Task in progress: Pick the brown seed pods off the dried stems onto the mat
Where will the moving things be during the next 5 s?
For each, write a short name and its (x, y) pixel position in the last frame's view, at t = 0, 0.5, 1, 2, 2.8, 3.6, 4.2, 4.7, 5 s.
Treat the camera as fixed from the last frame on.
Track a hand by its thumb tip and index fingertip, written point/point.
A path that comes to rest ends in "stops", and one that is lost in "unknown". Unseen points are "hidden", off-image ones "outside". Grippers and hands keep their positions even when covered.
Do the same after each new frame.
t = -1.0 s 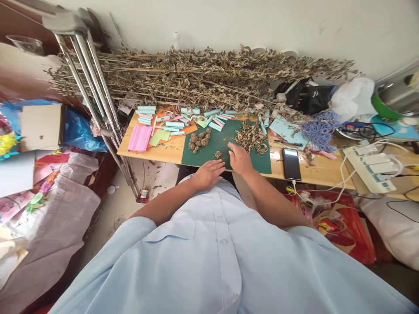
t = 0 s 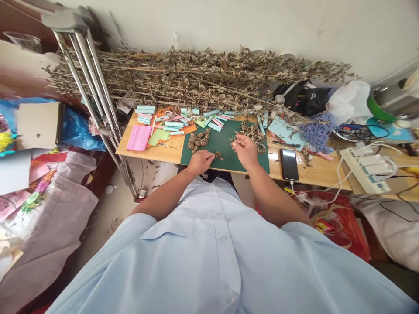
right hand: (233, 144)/(235, 138) (224, 161)/(220, 152) (226, 159)/(221, 151) (229, 157)/(230, 149) (245, 183)/(240, 184) (221, 158)/(221, 150) (223, 154)/(219, 155) (223, 154)/(220, 152) (223, 154)/(221, 150)

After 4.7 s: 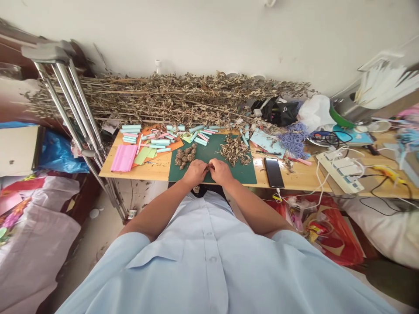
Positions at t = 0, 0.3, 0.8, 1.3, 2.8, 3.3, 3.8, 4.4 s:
thin dried sprig: hidden hidden hidden (242, 141) (214, 164) stops
left hand: (206, 170)/(208, 169) (205, 168)/(207, 169) (205, 167)/(208, 165) (203, 166)/(206, 165) (215, 165)/(213, 165) stops
right hand: (211, 168)/(208, 166) (211, 167)/(209, 164) (210, 167)/(205, 168) (241, 143)/(240, 139) (216, 164)/(215, 156) stops

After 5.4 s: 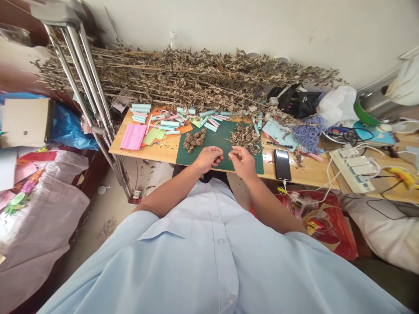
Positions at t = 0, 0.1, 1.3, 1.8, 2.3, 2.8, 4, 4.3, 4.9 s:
leafy dried sprig: hidden hidden hidden hidden hidden hidden (245, 149) (245, 146) (235, 143)
left hand: (225, 154)/(222, 154) (226, 154)/(222, 154) (225, 154)/(223, 154) (224, 154)/(221, 155) (225, 153)/(221, 156) (223, 154)/(220, 156) (221, 145)/(222, 143) (223, 148)/(225, 148) (238, 141)/(234, 138)
right hand: (231, 155)/(232, 148) (229, 155)/(230, 146) (227, 151)/(224, 143) (228, 150)/(226, 142) (225, 148)/(224, 152) (235, 143)/(234, 148) (240, 152)/(244, 146) (243, 148)/(243, 143) (237, 144)/(236, 144)

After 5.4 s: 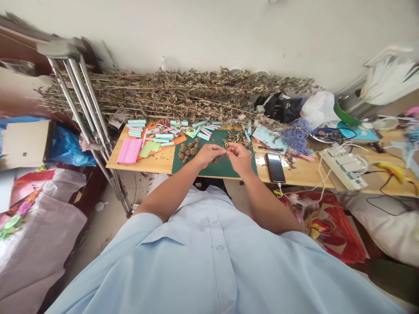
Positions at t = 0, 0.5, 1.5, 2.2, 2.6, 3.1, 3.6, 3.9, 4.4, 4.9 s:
leafy dried sprig: (227, 151) (226, 152) (223, 155) (217, 154) (213, 155) stops
left hand: (227, 151)/(224, 154) (225, 155)/(223, 156) (226, 157)/(230, 153) (216, 153)/(216, 154) (209, 153)/(212, 153) (208, 151)/(212, 151) stops
right hand: (227, 151)/(229, 144) (228, 150)/(228, 145) (227, 156)/(227, 148) (216, 150)/(218, 145) (214, 150)/(215, 147) (211, 151)/(212, 145) (211, 152)/(211, 144) (214, 153)/(211, 145) (215, 150)/(213, 144) (211, 150)/(211, 142)

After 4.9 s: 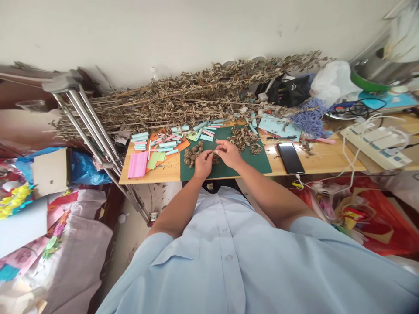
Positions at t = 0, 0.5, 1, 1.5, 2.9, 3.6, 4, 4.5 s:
right hand: (216, 151)/(215, 143) (215, 152)/(215, 144) (218, 153)/(215, 143) (218, 150)/(218, 144) (221, 152)/(219, 146) (219, 154)/(218, 153) (221, 153)/(220, 153) (222, 152)/(222, 150)

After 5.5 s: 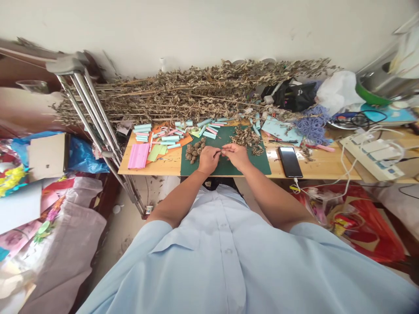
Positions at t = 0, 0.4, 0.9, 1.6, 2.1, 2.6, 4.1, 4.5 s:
right hand: (222, 152)/(223, 149) (222, 151)/(223, 147) (220, 152)/(222, 148) (221, 152)/(223, 147) (226, 154)/(227, 151) (232, 163)/(233, 162) (223, 152)/(220, 148) (226, 148)/(226, 145)

